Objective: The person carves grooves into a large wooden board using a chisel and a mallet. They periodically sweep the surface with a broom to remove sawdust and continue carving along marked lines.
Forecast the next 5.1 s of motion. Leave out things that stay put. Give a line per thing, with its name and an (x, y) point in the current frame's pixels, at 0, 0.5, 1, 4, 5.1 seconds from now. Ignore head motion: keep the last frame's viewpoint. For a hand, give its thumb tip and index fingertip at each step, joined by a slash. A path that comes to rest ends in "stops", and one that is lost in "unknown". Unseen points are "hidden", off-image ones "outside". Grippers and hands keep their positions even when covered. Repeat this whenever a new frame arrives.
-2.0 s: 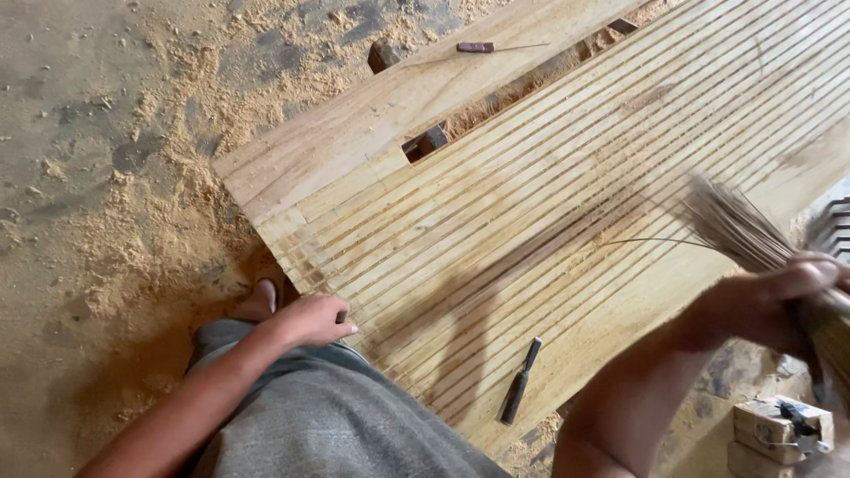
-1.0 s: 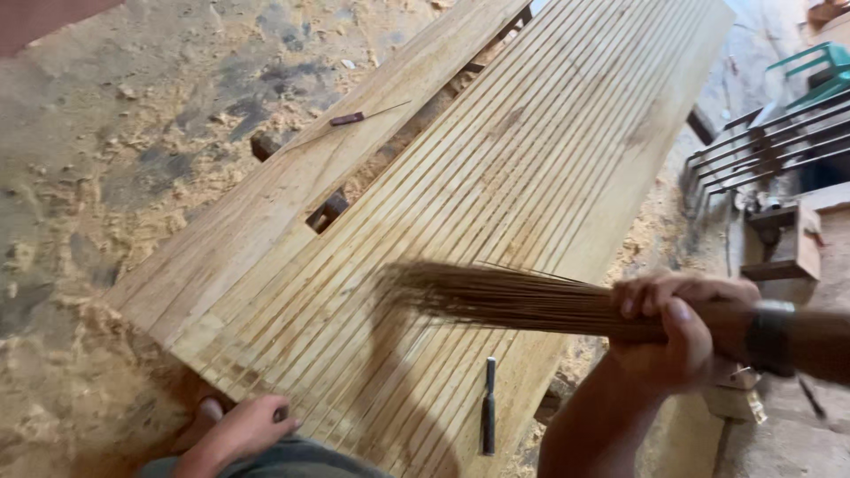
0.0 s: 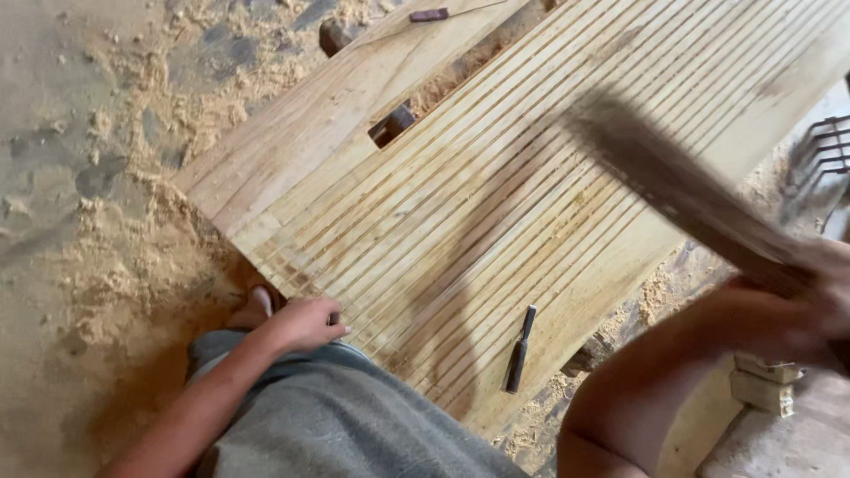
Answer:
stick broom: (724, 223) (643, 229) (487, 251) (644, 229) (587, 268)
folded maroon sandpaper: (333, 319) (332, 314) hidden hidden (292, 339)
left hand: (346, 331)/(331, 326) (346, 328)/(330, 321) (396, 291)/(404, 319) unknown
right hand: (794, 266)/(810, 267) (767, 246)/(802, 248) (466, 290)/(481, 280) (603, 268)/(601, 272) (268, 367)/(299, 340)

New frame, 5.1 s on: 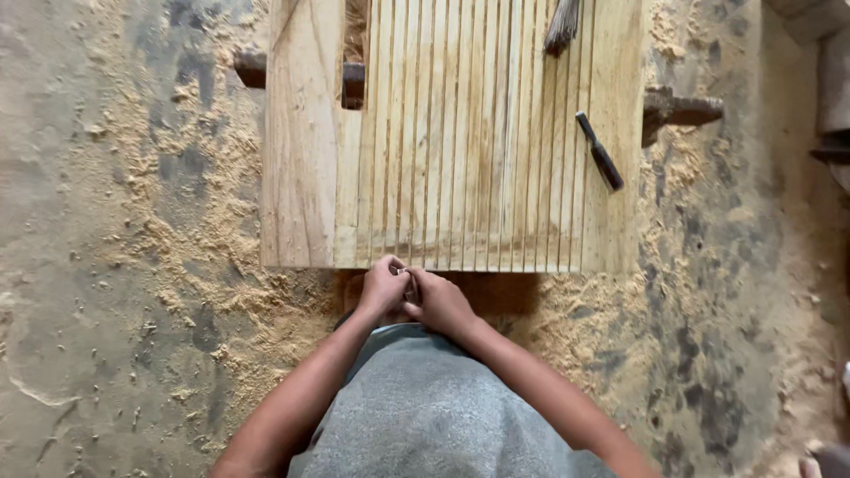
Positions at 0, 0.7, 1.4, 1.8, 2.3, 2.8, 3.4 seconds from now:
dark-handled chisel: (599, 151) (599, 151) (599, 151) (613, 57) (604, 21) (541, 41) (501, 52)
folded maroon sandpaper: (406, 281) (477, 279) (490, 205) stops
left hand: (406, 275)/(403, 271) (409, 192)/(395, 166) (412, 161)/(381, 131) (417, 155)/(386, 127) (411, 153)/(382, 123) (412, 158)/(383, 129) (412, 170)/(385, 140)
right hand: (405, 304)/(406, 273) (472, 275)/(477, 277) (602, 128)/(624, 113) (618, 133)/(626, 126) (639, 98)/(641, 94) (537, 102)/(524, 104) (538, 104)/(511, 110)

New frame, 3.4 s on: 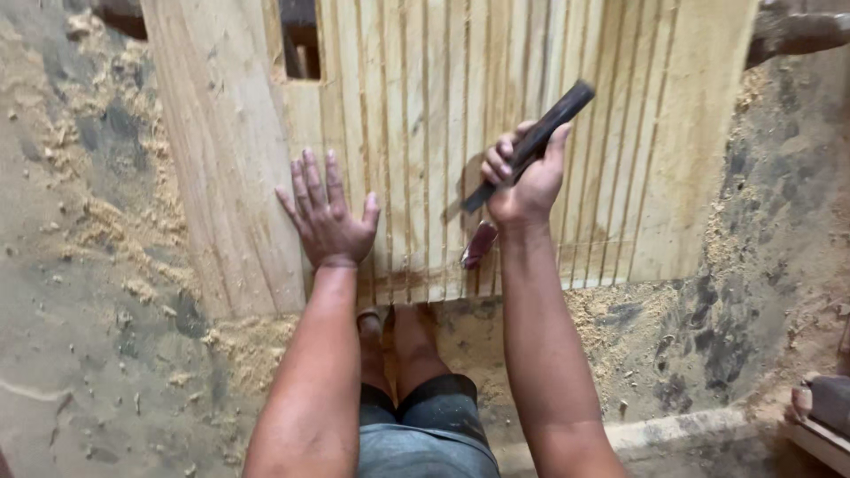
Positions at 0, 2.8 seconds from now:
dark-handled chisel: (531, 143) (465, 173)
right hand: (569, 127)/(524, 133) (494, 163)/(469, 178)

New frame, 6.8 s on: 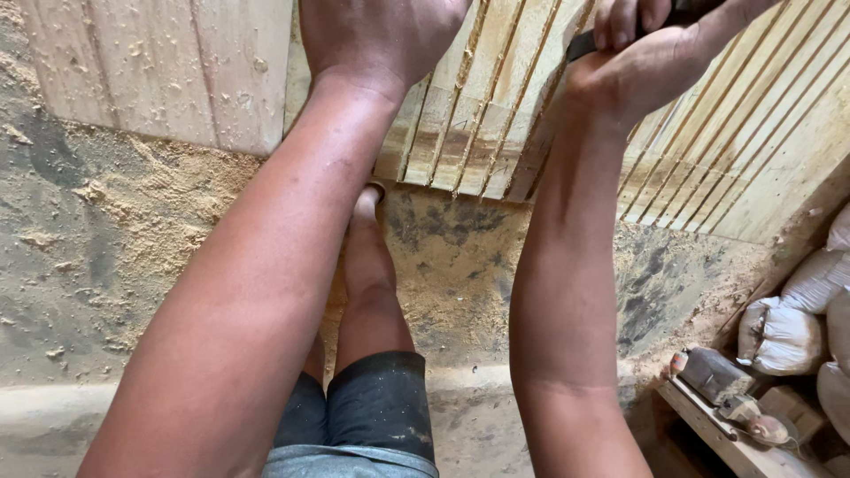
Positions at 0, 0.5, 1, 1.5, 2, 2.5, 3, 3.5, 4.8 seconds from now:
dark-handled chisel: (668, 13) (697, 55) (780, 29) (789, 33) stops
folded maroon sandpaper: hidden hidden (564, 137) (584, 126) (523, 167) (532, 126) (524, 140) (522, 164) (536, 135)
right hand: (767, 9)/outside (738, 94)/(655, 73) (775, 33)/(771, 45) (597, 142)/(601, 157) (556, 156)/(554, 160) (568, 105)/(558, 101) (540, 141)/(535, 147) (557, 117)/(543, 123) (582, 89)/(572, 87)

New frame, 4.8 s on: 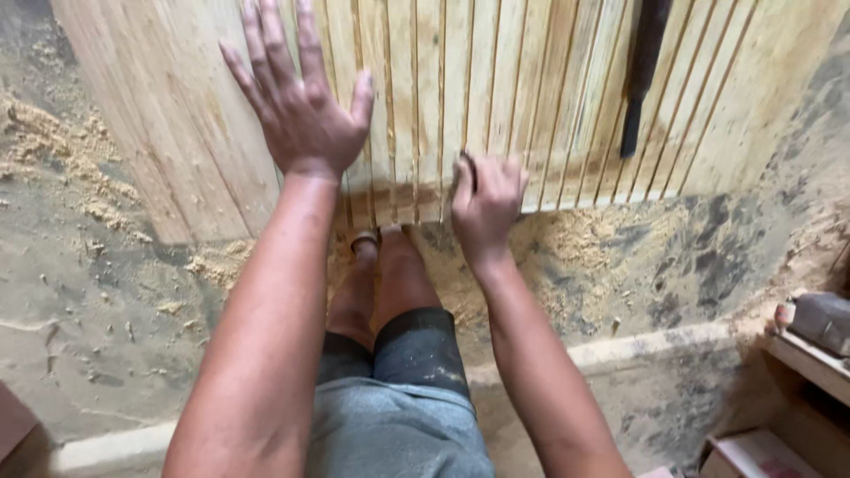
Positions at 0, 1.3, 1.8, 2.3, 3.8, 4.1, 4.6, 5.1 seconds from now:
folded maroon sandpaper: (467, 169) (459, 121) (449, 144) (457, 128) outside outside outside outside
left hand: (363, 64)/outside (353, 68)/(290, 0) (346, 61)/outside (352, 59)/outside (347, 45)/outside (352, 46)/outside (344, 40)/outside (337, 28)/outside
right hand: (468, 140)/(465, 139) (452, 104)/(452, 114) (446, 131)/(449, 146) (451, 98)/(448, 108) outside outside outside outside

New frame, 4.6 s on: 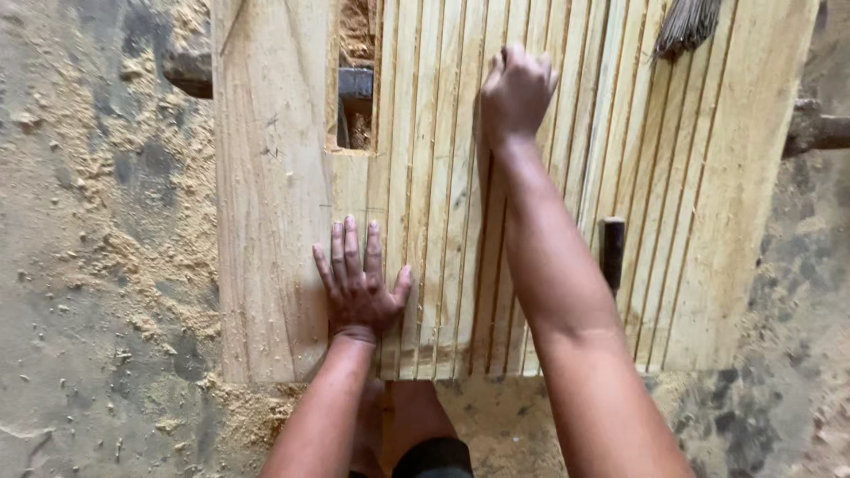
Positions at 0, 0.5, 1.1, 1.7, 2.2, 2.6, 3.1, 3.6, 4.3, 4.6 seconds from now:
folded maroon sandpaper: (505, 56) (489, 98) (487, 192) (489, 301) (485, 279) (486, 273) (488, 274) (485, 251) (487, 221) (481, 301)
right hand: (500, 59)/(495, 66) (492, 103)/(483, 111) (483, 199)/(477, 205) (485, 279)/(482, 281) (483, 274)/(484, 275) (484, 268)/(484, 276) (486, 267)/(484, 272) (485, 243)/(482, 243) (485, 232)/(481, 239) (480, 295)/(479, 299)

